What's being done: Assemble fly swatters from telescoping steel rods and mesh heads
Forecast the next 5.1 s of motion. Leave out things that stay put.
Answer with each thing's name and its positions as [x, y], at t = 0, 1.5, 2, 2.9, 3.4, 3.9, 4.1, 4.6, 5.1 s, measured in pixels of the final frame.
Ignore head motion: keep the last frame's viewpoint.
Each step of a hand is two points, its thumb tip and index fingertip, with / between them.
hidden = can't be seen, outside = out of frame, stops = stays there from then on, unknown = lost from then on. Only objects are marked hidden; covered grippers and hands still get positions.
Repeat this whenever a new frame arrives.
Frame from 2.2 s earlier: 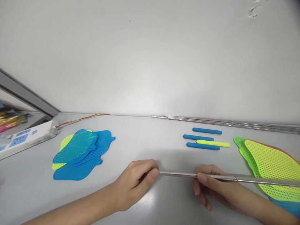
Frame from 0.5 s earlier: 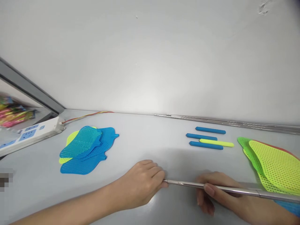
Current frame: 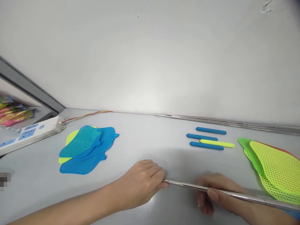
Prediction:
telescoping steel rod: [223, 192] [219, 188] [212, 179] [239, 180] [247, 182] [244, 182] [246, 186] [245, 188] [245, 197]
left hand: [167, 184]/[159, 186] [168, 181]/[160, 183] [169, 180]/[160, 182] [168, 177]/[162, 179] [166, 174]/[168, 172] [164, 173]/[158, 181] [166, 173]/[155, 184] [171, 182]/[158, 199] [174, 194]/[156, 208]
right hand: [206, 190]/[201, 209] [202, 185]/[197, 207] [200, 175]/[197, 198] [203, 166]/[196, 192] [203, 164]/[193, 188] [201, 170]/[192, 187] [201, 171]/[191, 188] [203, 180]/[194, 195] [202, 193]/[195, 209]

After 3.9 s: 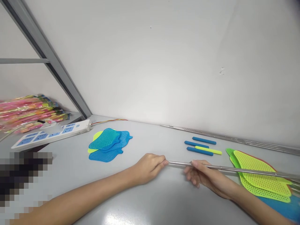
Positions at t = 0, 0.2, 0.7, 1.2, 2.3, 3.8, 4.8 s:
telescoping steel rod: [219, 167] [220, 169] [219, 170] [218, 175] [220, 173] [225, 171] [222, 181]
left hand: [167, 163]/[161, 170] [168, 162]/[160, 171] [171, 165]/[162, 179] [173, 173]/[160, 184] [171, 160]/[171, 172] [173, 167]/[165, 178] [170, 177]/[167, 184]
right hand: [193, 161]/[186, 173] [192, 161]/[185, 174] [194, 168]/[188, 180] [192, 175]/[188, 188] [191, 167]/[187, 179] [192, 166]/[187, 180] [192, 172]/[186, 191]

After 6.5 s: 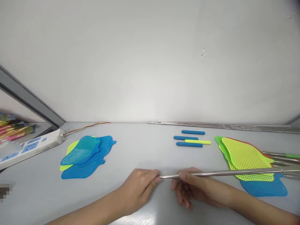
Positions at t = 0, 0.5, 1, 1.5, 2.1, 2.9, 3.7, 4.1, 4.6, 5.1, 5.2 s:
telescoping steel rod: [213, 173] [213, 175] [214, 180] [215, 172] [214, 173] [215, 172] [216, 172] [216, 173] [214, 178] [215, 179] [215, 177]
left hand: [160, 180]/[158, 188] [160, 182]/[157, 191] [162, 186]/[158, 196] [164, 186]/[159, 196] [164, 183]/[163, 190] [163, 182]/[162, 191] [163, 182]/[160, 191] [163, 182]/[160, 191] [164, 185]/[160, 194] [163, 181]/[165, 187] [162, 180]/[164, 187]
right hand: [180, 172]/[174, 192] [180, 174]/[175, 196] [180, 180]/[177, 202] [179, 177]/[178, 200] [180, 175]/[175, 195] [180, 173]/[176, 195] [180, 174]/[176, 195] [180, 175]/[175, 195] [179, 180]/[177, 201] [180, 178]/[179, 196] [184, 170]/[188, 190]

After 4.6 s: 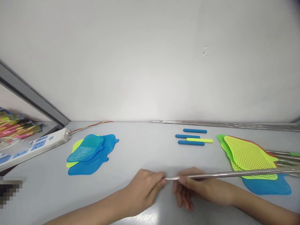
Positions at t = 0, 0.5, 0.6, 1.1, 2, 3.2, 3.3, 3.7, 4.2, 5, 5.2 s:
telescoping steel rod: [216, 175] [216, 176] [216, 174] [214, 157] [207, 168] [208, 168] [209, 163] [209, 158] [209, 162] [208, 170] [207, 169]
left hand: [165, 182]/[162, 191] [165, 178]/[167, 184] [164, 177]/[165, 183] [164, 179]/[157, 189] [160, 182]/[157, 189] [163, 180]/[160, 186] stops
right hand: [180, 177]/[178, 197] [181, 175]/[180, 192] [186, 167]/[189, 186] [207, 142]/[205, 158] [197, 154]/[184, 174] [197, 155]/[184, 170] [200, 151]/[191, 164] [208, 143]/[203, 156] [206, 146]/[197, 170] [202, 154]/[195, 182] [200, 155]/[194, 181]

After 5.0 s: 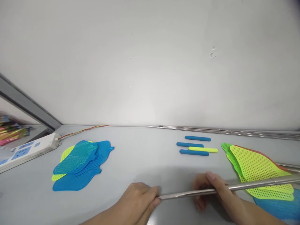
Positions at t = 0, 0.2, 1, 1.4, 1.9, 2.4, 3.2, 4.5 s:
telescoping steel rod: [217, 190] [216, 189] [216, 185] [216, 185] [217, 185] [217, 185] [215, 171] [202, 178]
left hand: [159, 200]/[158, 208] [161, 200]/[158, 208] [164, 202]/[160, 207] [163, 200]/[159, 209] [163, 200]/[158, 210] [162, 200]/[157, 209] [160, 193]/[155, 203] [154, 184]/[149, 194]
right hand: [208, 170]/[201, 203] [207, 170]/[199, 202] [191, 181]/[208, 203] [190, 183]/[207, 203] [190, 182]/[206, 204] [192, 178]/[205, 204] [218, 151]/[224, 170] [209, 161]/[219, 183]

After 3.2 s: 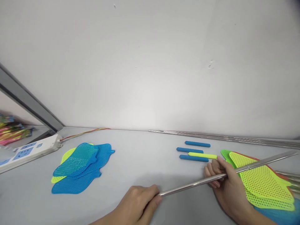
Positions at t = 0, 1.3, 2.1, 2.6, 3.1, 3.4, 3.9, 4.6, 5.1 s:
telescoping steel rod: [216, 178] [203, 184] [212, 193] [220, 185] [211, 163] [209, 162] [206, 158] [208, 161] [210, 166]
left hand: [160, 199]/[155, 210] [155, 189]/[150, 200] [155, 190]/[149, 203] [157, 190]/[150, 202] [156, 174]/[155, 177] [151, 161]/[149, 165] [150, 160]/[144, 168] [150, 162]/[143, 170] [147, 163]/[142, 170]
right hand: [219, 158]/[225, 178] [210, 167]/[220, 191] [208, 178]/[215, 206] [207, 171]/[211, 203] [201, 159]/[207, 175] [201, 156]/[209, 172] [200, 153]/[206, 165] [201, 154]/[207, 172] [201, 159]/[206, 179]

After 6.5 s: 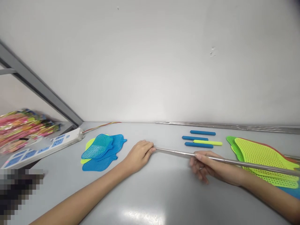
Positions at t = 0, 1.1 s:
left hand: [155, 149]/[152, 154] [158, 152]/[165, 148]
right hand: [197, 154]/[192, 167] [198, 148]/[193, 161]

